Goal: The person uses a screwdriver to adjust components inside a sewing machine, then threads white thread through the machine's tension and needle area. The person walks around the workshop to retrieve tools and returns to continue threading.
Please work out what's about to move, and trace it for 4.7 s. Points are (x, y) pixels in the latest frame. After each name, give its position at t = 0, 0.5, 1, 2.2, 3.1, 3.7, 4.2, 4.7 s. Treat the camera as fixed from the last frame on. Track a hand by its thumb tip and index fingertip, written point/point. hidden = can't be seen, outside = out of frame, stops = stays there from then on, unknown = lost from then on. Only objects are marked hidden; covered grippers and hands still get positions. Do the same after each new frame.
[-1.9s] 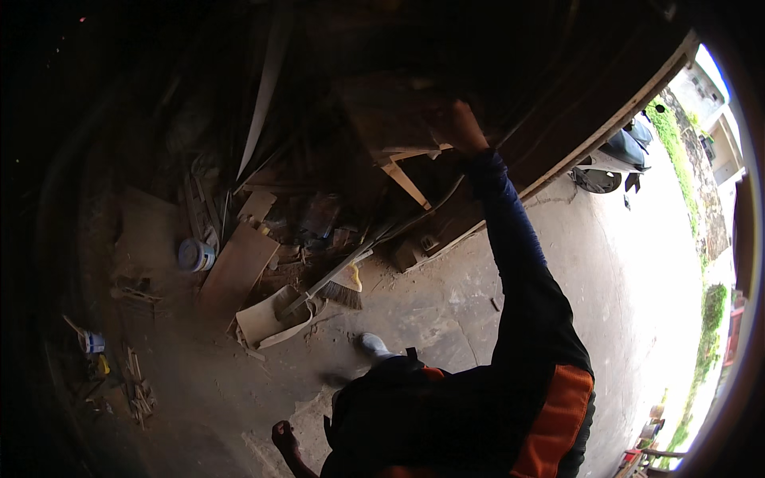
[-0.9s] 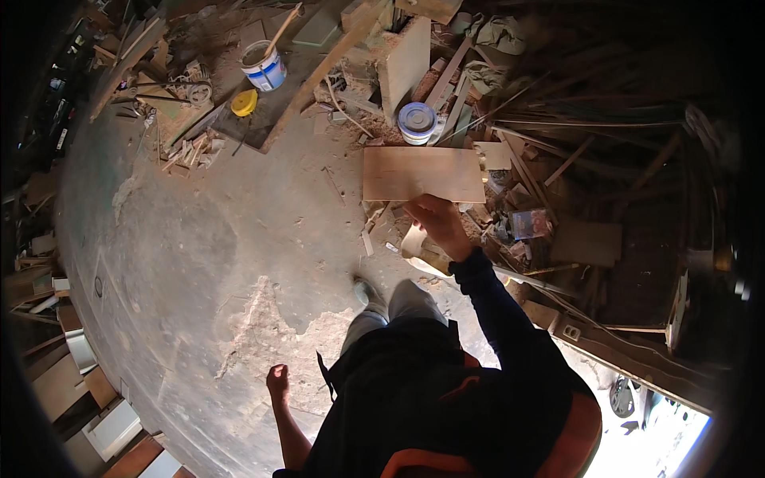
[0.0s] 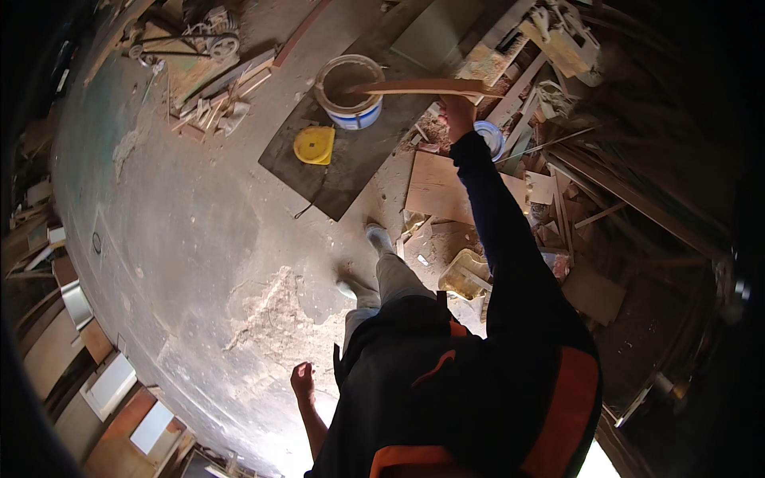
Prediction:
small flat grey scrap piece: hidden hidden hidden hidden (233, 210) (354, 439) (416, 453) hidden
left hand: (308, 364)/(307, 364) (305, 355)/(304, 355) (304, 350)/(302, 349) (345, 364)/(345, 364) (346, 366)/(342, 364) (359, 441)/(357, 438) (420, 453)/(422, 450) (477, 405)/(478, 404)
right hand: (443, 91)/(442, 96) (433, 97)/(428, 96) (404, 108)/(404, 107) (305, 110)/(307, 106) (240, 209)/(241, 202) (350, 440)/(349, 436) (362, 467)/(360, 463) outside

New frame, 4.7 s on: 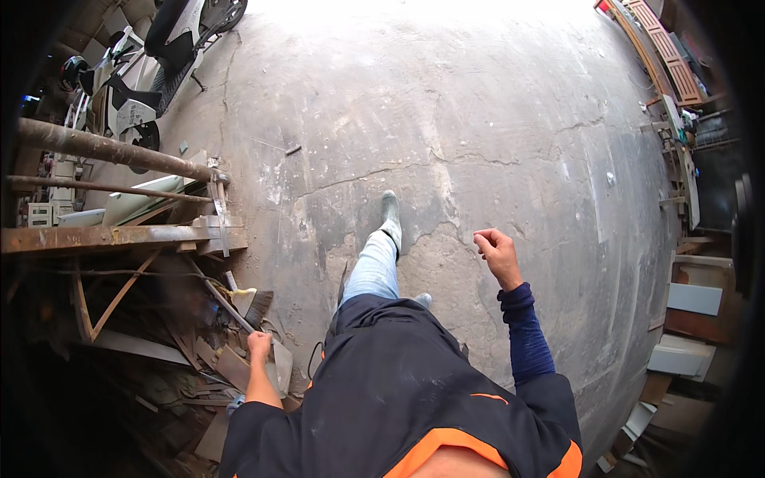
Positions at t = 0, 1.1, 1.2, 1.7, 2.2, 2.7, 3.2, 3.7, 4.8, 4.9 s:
small flat grey scrap piece: hidden (290, 80) (291, 66) (337, 48) (338, 44) (341, 43) (338, 53) (289, 94) (353, 381) (353, 395)
left hand: (268, 333)/(266, 335) (288, 79)/(287, 81) (289, 65)/(289, 68) (338, 48)/(335, 49) (339, 44)/(336, 44) (343, 44)/(338, 45) (334, 55)/(338, 57) (288, 92)/(293, 97) (358, 385)/(360, 382) (357, 397)/(359, 393)
right hand: (477, 240)/(475, 240) outside outside (321, 53)/(323, 55) (314, 70)/(315, 71) (323, 71)/(323, 70) (341, 45)/(344, 49) (273, 53)/(274, 54) (264, 349)/(266, 348) (266, 354)/(268, 352)

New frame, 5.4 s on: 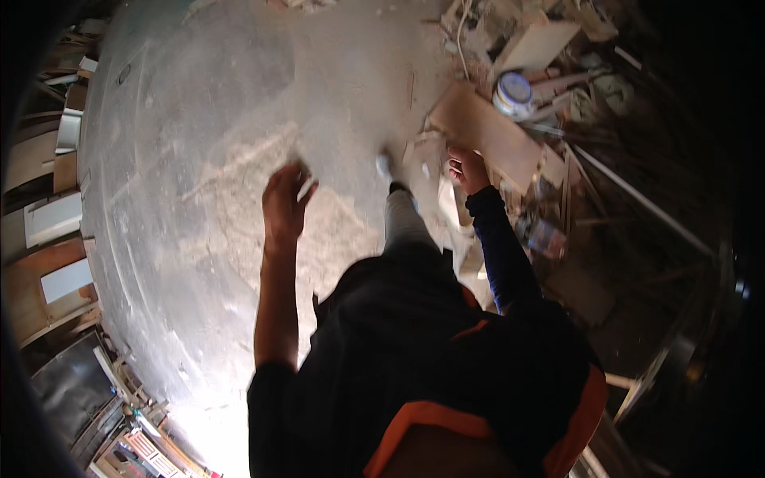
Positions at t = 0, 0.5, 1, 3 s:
small flat grey scrap piece: (299, 165) (319, 101) (340, 73) hidden
left hand: (286, 180)/(292, 168) (315, 103)/(315, 104) (334, 72)/(335, 75) (393, 399)/(396, 394)
right hand: (452, 149)/(451, 150) outside outside/(426, 1) (280, 298)/(282, 295)

